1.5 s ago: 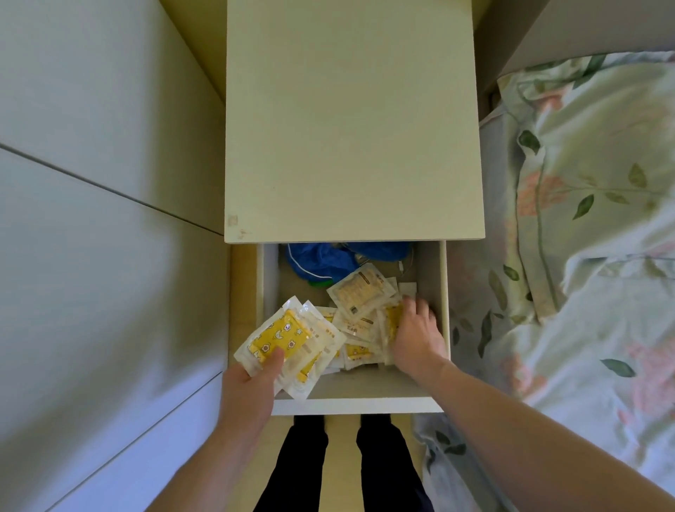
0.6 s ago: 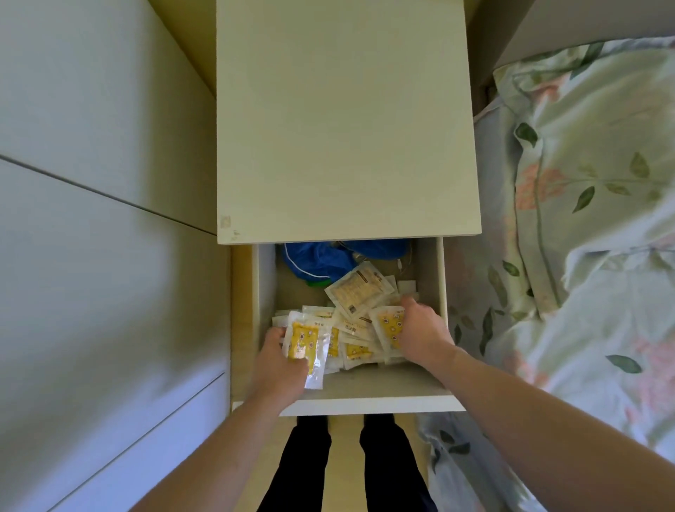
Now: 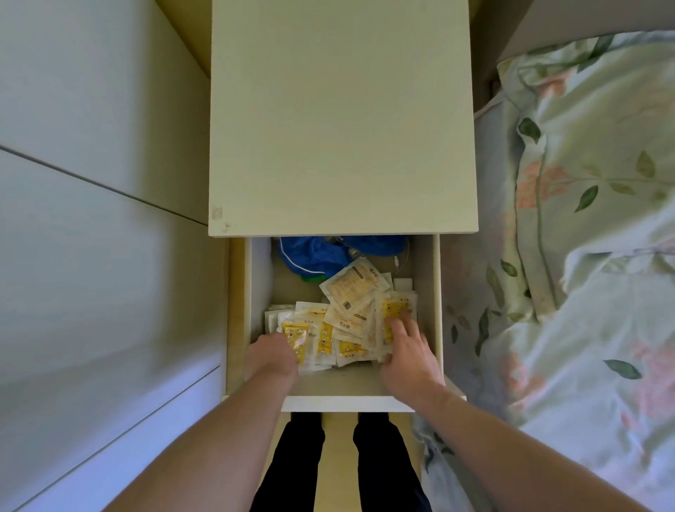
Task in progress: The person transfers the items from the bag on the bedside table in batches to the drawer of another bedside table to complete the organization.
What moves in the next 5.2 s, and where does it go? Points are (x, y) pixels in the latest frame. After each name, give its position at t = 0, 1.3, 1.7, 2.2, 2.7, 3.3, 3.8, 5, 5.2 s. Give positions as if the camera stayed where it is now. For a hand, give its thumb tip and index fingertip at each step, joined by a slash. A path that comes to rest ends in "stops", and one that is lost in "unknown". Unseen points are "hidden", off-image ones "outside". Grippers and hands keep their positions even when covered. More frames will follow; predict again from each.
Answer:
bunch of yellow-and-white sachets: (297, 340) (321, 333) (321, 333) hidden hidden hidden hidden hidden hidden
left hand: (273, 355)/(276, 348) (295, 395)/(321, 361) outside unknown
right hand: (393, 362)/(387, 313) (420, 430)/(415, 383) outside unknown

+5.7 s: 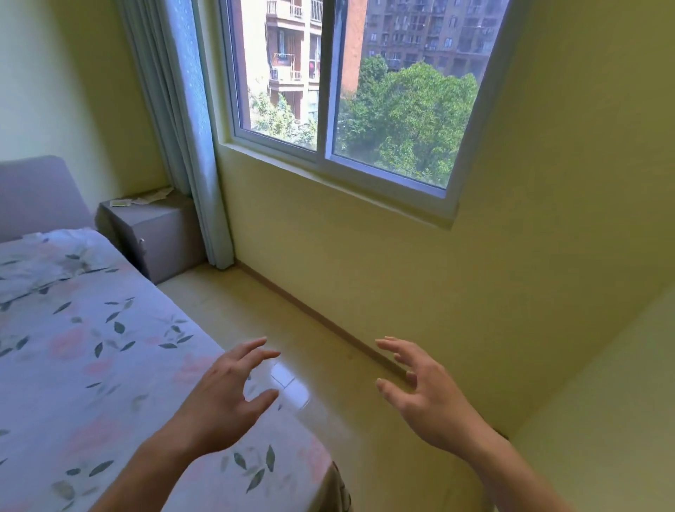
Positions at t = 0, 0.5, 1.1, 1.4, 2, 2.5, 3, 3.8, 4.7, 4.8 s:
left hand: (276, 389)/(279, 352) (367, 259)/(364, 242) (281, 227)/(272, 217) (244, 190)/(235, 180) (206, 152)/(200, 146) (155, 154)/(148, 151) (130, 146)/(126, 143) (137, 177)/(132, 178) (138, 195)/(134, 194) (131, 196)/(126, 198)
right hand: (376, 383)/(375, 340) (409, 258)/(405, 237) (317, 203)/(306, 193) (273, 174)/(263, 167) (227, 151)/(220, 144) (180, 142)/(173, 137) (160, 144)/(155, 141) (154, 173)/(154, 173) (157, 193)/(155, 190) (158, 194)/(155, 191)

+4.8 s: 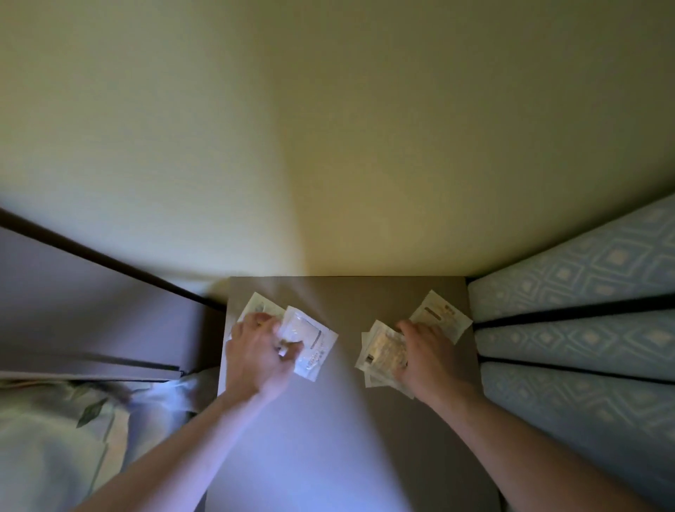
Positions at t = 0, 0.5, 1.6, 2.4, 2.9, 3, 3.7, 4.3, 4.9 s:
pair of white sachets, one yellow-faced: (293, 337) (292, 341) outside hidden hidden hidden hidden hidden hidden
fan of three pale orange-printed sachets: (391, 353) (426, 332) outside hidden hidden hidden hidden hidden hidden
left hand: (300, 341)/(282, 334) (283, 343)/(266, 337) outside unknown
right hand: (393, 365)/(396, 327) (421, 343)/(442, 312) outside unknown

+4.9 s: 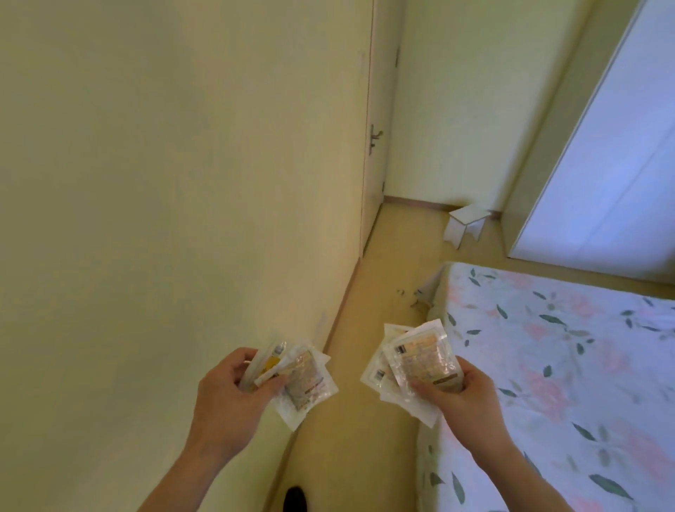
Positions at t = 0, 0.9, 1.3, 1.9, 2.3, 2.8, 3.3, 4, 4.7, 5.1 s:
pair of white sachets, one yellow-faced: (294, 380) (438, 196) (436, 154) (462, 130) (482, 117) (521, 112) (600, 117) outside outside outside
fan of three pale orange-printed sachets: (416, 368) (504, 231) (484, 165) (495, 150) (509, 131) (549, 122) (615, 133) outside outside outside
left hand: (284, 386)/(276, 373) (434, 195)/(436, 187) (432, 155)/(434, 147) (461, 129)/(462, 124) (481, 117)/(483, 112) (521, 112)/(517, 110) (600, 117)/(598, 115) outside outside outside
right hand: (413, 387)/(420, 368) (497, 236)/(504, 233) (480, 171)/(487, 168) (490, 152)/(496, 151) (504, 135)/(510, 133) (543, 123)/(549, 123) (606, 134)/(615, 134) outside outside outside

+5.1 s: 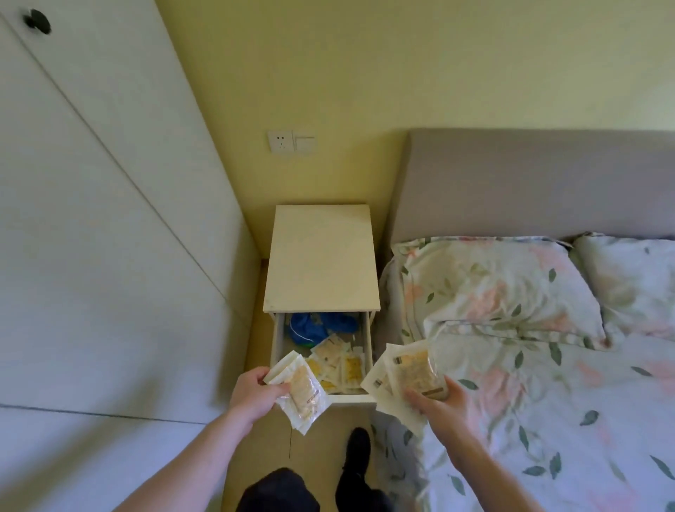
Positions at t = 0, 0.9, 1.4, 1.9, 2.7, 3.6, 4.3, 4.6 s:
pair of white sachets, one yellow-faced: (299, 391) (299, 371) (298, 379) (304, 375) (302, 375) (300, 380) (296, 375) (300, 373)
fan of three pale orange-printed sachets: (406, 379) (350, 354) (340, 363) (342, 365) (344, 366) (340, 370) (340, 371) (340, 365)
left hand: (292, 387)/(286, 378) (296, 363)/(298, 355) (288, 370)/(292, 360) (289, 367)/(298, 349) (292, 372)/(309, 343) (292, 379)/(309, 369) (292, 382)/(307, 371) (289, 380)/(298, 366)
right hand: (406, 392)/(414, 381) (350, 357)/(355, 351) (341, 362)/(347, 361) (347, 379)/(358, 363) (348, 384)/(333, 358) (337, 371)/(326, 354) (342, 367)/(339, 352) (350, 373)/(343, 350)

